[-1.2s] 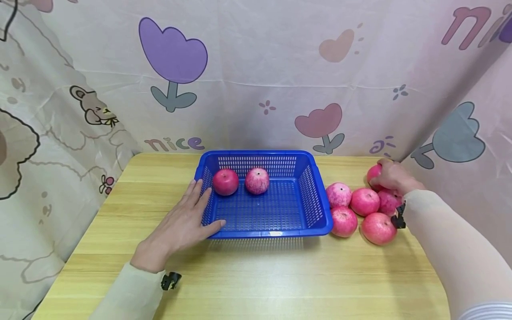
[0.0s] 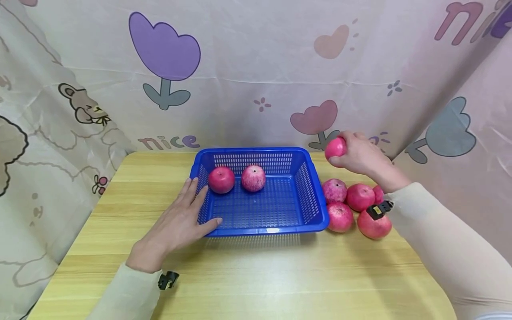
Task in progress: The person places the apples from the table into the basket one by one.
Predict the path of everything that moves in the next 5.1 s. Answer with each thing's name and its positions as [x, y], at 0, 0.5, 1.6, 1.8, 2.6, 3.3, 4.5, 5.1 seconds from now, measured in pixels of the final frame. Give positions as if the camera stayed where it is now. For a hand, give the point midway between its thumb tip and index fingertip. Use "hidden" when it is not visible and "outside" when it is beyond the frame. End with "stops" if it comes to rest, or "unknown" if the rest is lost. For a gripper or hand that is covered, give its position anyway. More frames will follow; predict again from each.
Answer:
red apple: [337, 151] [300, 151] [281, 176] stops
right hand: [331, 147] [295, 149] [273, 170] [272, 171] [271, 173] [273, 173] [285, 163] [310, 158]

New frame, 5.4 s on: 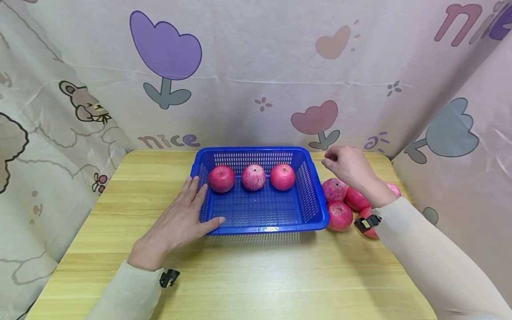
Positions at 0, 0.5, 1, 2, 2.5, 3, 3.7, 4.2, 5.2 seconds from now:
mottled pink apple: [334, 190] [334, 190] [334, 190] [333, 187] [335, 173] [329, 162] [279, 167] [247, 186] [239, 195]
right hand: [321, 160] [334, 165] [334, 176] [327, 186] [333, 171] [327, 156] [274, 166] [240, 185] [230, 194]

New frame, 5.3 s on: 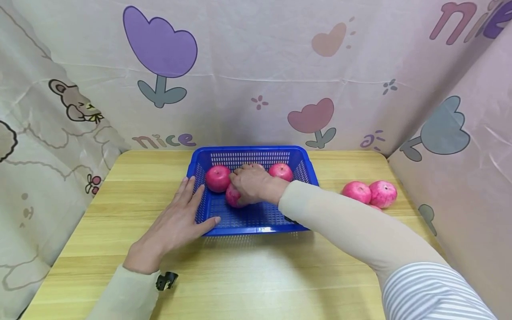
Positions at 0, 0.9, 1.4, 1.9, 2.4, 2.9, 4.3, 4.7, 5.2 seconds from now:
right hand: [228, 194] [229, 192] [231, 187] [235, 182] [238, 181] [244, 176] [293, 166] [316, 164] [345, 165]

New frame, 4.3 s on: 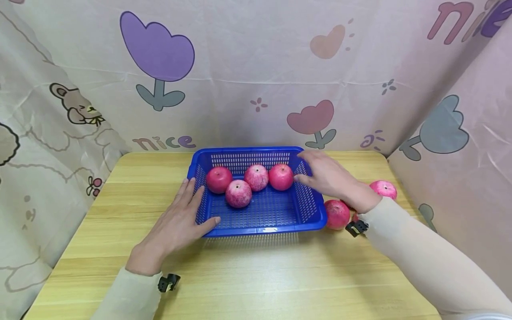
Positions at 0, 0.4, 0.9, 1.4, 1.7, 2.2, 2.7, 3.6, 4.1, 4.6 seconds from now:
red apple: [356, 194] [356, 194] [356, 194] [356, 194] [356, 194] [356, 194] [356, 194] [348, 194] [347, 186] [341, 174]
right hand: [293, 166] [316, 164] [344, 165] [367, 168] [375, 173] [377, 181] [363, 182] [342, 189] [342, 180] [337, 169]

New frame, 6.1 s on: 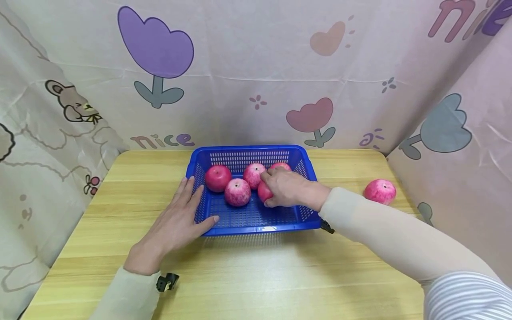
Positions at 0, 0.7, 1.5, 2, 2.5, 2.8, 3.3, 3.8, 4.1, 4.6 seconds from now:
right hand: [259, 193] [258, 196] [259, 193] [258, 192] [260, 192] [260, 192] [270, 175] [297, 170] [314, 169] [350, 161]

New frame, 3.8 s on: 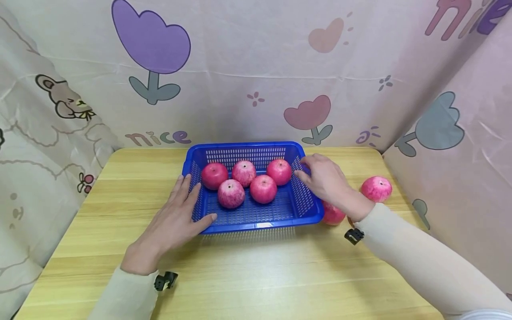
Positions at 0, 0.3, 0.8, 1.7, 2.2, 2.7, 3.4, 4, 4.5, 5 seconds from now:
mottled pink apple: [376, 189] [376, 189] [376, 189] [376, 189] [374, 189] [374, 189] [374, 188] [375, 186] [375, 184] [371, 180]
right hand: [295, 168] [312, 167] [348, 159] [369, 169] [373, 178] [371, 183] [370, 184] [371, 181] [371, 177] [365, 172]

